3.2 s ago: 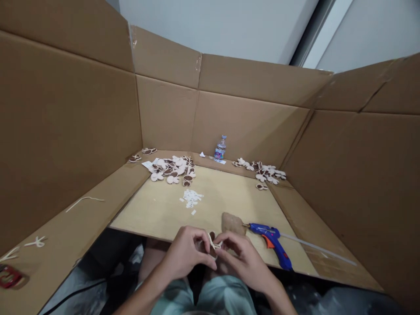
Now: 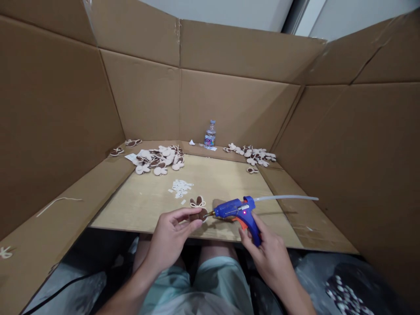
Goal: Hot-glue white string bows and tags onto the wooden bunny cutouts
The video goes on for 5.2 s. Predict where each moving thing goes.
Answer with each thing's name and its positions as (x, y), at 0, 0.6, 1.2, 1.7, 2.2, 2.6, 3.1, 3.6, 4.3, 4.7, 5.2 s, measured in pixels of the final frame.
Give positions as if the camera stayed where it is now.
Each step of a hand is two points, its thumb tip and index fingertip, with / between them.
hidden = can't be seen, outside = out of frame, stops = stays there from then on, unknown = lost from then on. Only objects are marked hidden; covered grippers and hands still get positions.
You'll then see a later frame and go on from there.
blue hot glue gun: (241, 211) (254, 208) (256, 217) stops
brown bunny cutout with bow: (199, 209) (194, 206) (166, 197) (160, 198) (175, 203) (186, 205) (187, 206) (186, 208) (189, 214) (194, 224) (190, 228)
small white tag: hidden hidden hidden hidden (197, 219) (194, 216) (195, 215) (194, 217) (196, 225) (197, 230) (198, 237)
left hand: (202, 221)/(203, 212) (197, 216)/(197, 207) (169, 203)/(175, 198) (168, 204)/(174, 198) (184, 212)/(187, 204) (193, 220)/(195, 211) (191, 218)/(195, 213) (194, 221)/(195, 214) (194, 226)/(196, 221) (199, 245)/(204, 230) (197, 246)/(199, 231)
right hand: (243, 228)/(244, 211) (254, 219)/(256, 216) (220, 225)/(219, 218) (181, 238)/(177, 235) (199, 219)/(208, 216) (197, 219)/(208, 221) (198, 217)/(210, 223) (197, 218)/(210, 223) (198, 233)/(208, 214) (198, 235)/(207, 216) (200, 245)/(207, 218)

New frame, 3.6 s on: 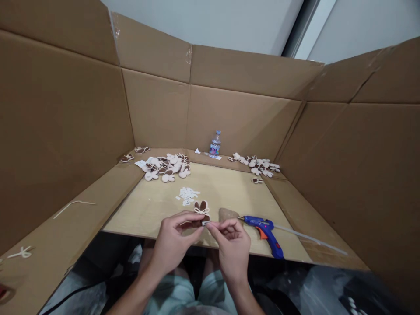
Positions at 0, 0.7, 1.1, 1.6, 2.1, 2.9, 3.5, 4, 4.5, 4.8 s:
blue hot glue gun: (264, 227) (264, 227) (264, 227) (264, 227) (264, 227) (264, 227) (264, 224) (268, 212) (250, 222) (252, 222)
brown bunny cutout with bow: (202, 213) (206, 219) (211, 227) (209, 230) (209, 239) hidden hidden hidden hidden hidden
brown bunny cutout with bow: hidden hidden hidden hidden hidden hidden (170, 175) (207, 209) (213, 218) (212, 219)
small white tag: (205, 223) (208, 231) (209, 236) (211, 243) (210, 254) hidden hidden hidden hidden hidden
left hand: (206, 227)/(206, 220) (206, 232)/(208, 227) (211, 251)/(215, 236) (210, 251)/(212, 236) (211, 253)/(212, 249) (174, 186)/(174, 191) (175, 177)/(172, 175) (210, 218)/(209, 210) (217, 231)/(216, 221) (216, 233)/(216, 222)
right hand: (208, 224)/(220, 230) (210, 239)/(219, 221) (210, 241)/(218, 223) (212, 250)/(218, 224) (217, 238)/(210, 235) (265, 224)/(260, 228) (272, 236)/(270, 239) (271, 228)/(265, 217) (250, 237)/(249, 223) (252, 237)/(251, 222)

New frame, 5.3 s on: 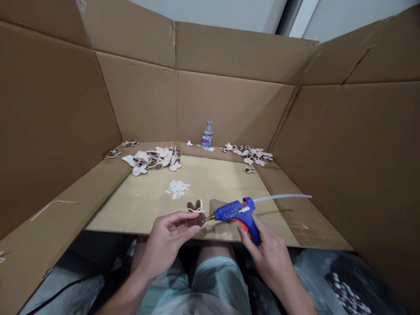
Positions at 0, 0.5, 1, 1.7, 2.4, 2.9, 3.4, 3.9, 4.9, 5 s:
brown bunny cutout with bow: (196, 213) (191, 208) (168, 196) (155, 193) (156, 193) (164, 197) (166, 201) (170, 206) (185, 229) (185, 232)
small white tag: hidden hidden hidden hidden (178, 194) (176, 209) (175, 211) (174, 219) (186, 241) (188, 245)
left hand: (200, 226)/(200, 216) (193, 220)/(193, 213) (169, 205)/(170, 198) (158, 201)/(161, 195) (160, 202)/(162, 194) (168, 212)/(170, 203) (171, 213)/(172, 208) (171, 217)/(168, 217) (188, 252)/(182, 237) (190, 251)/(185, 241)
right hand: (241, 229)/(243, 211) (249, 219)/(251, 217) (241, 217)/(251, 211) (178, 200)/(176, 202) (181, 196)/(178, 195) (180, 210)/(188, 208) (179, 211)/(189, 212) (177, 217)/(190, 214) (192, 226)/(187, 222) (192, 231)/(188, 229)

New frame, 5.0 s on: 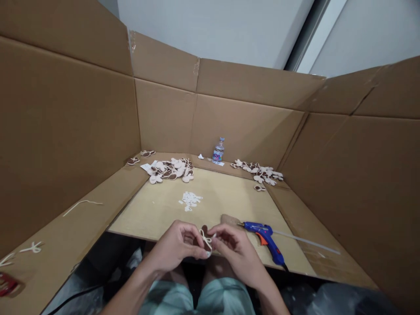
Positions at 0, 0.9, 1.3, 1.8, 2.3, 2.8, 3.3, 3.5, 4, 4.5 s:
blue hot glue gun: (264, 232) (263, 231) (264, 228) (265, 228) (270, 221) (274, 215) (255, 223) (253, 224) (255, 226) (257, 227)
brown bunny cutout with bow: hidden hidden hidden hidden hidden (203, 190) (212, 215) (215, 217) stops
left hand: (210, 260)/(205, 250) (187, 170)/(185, 169) (190, 165)/(187, 164) (193, 163)/(190, 162) unknown
right hand: (212, 240)/(208, 238) (274, 249)/(275, 245) (271, 245)/(273, 247) (271, 241)/(270, 240) (276, 235)/(271, 231) (270, 230)/(271, 217) (252, 243)/(255, 226) (250, 243)/(253, 227) (254, 245)/(256, 229) (258, 247)/(260, 230)

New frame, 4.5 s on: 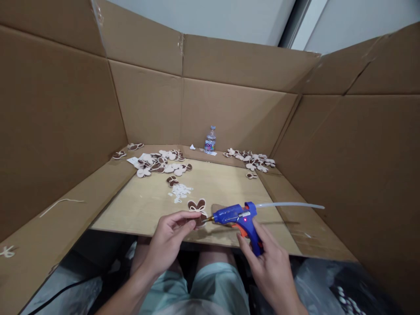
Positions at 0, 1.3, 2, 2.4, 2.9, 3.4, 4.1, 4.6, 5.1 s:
blue hot glue gun: (241, 216) (254, 219) stops
brown bunny cutout with bow: (198, 212) (157, 201) (130, 198) (139, 197) (148, 197) (157, 199) (164, 209) (167, 211) (171, 212)
small white tag: hidden hidden hidden hidden (180, 195) (181, 205) (174, 229) (173, 225) (178, 227)
left hand: (196, 221)/(201, 215) (153, 215)/(154, 205) (125, 213)/(127, 201) (136, 206)/(141, 199) (147, 205)/(153, 198) (158, 207)/(162, 199) (161, 226)/(170, 217) (165, 227)/(175, 222) (173, 232)/(176, 226)
right hand: (243, 235)/(246, 219) (250, 227)/(255, 231) (194, 219)/(191, 214) (179, 200)/(183, 203) (180, 195)/(179, 198) (183, 207)/(185, 204) (185, 234)/(183, 233) (184, 231)/(181, 229) (183, 231)/(189, 225)

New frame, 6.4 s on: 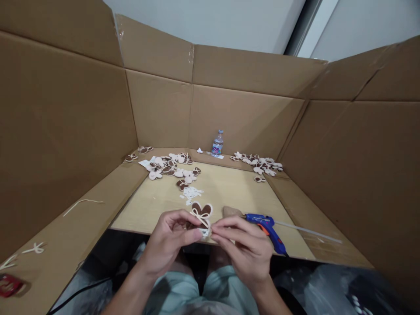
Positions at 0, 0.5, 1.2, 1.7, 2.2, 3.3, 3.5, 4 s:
brown bunny cutout with bow: (201, 219) (199, 213) (200, 209) (229, 181) (224, 199) (240, 240) (239, 239) (239, 248)
small white tag: (205, 233) (203, 225) (203, 217) hidden hidden (245, 254) (245, 252) (251, 264)
left hand: (203, 232)/(200, 225) (203, 225)/(198, 220) (202, 215)/(204, 211) (228, 192)/(232, 179) (231, 189)/(228, 191) (225, 274)/(250, 273) (221, 278)/(246, 276) unknown
right hand: (215, 237)/(211, 232) (230, 232)/(228, 234) (240, 221)/(239, 223) (234, 239)/(231, 250) (242, 227)/(237, 230) (238, 252)/(227, 251) (238, 253)/(227, 251) (234, 261)/(231, 266)

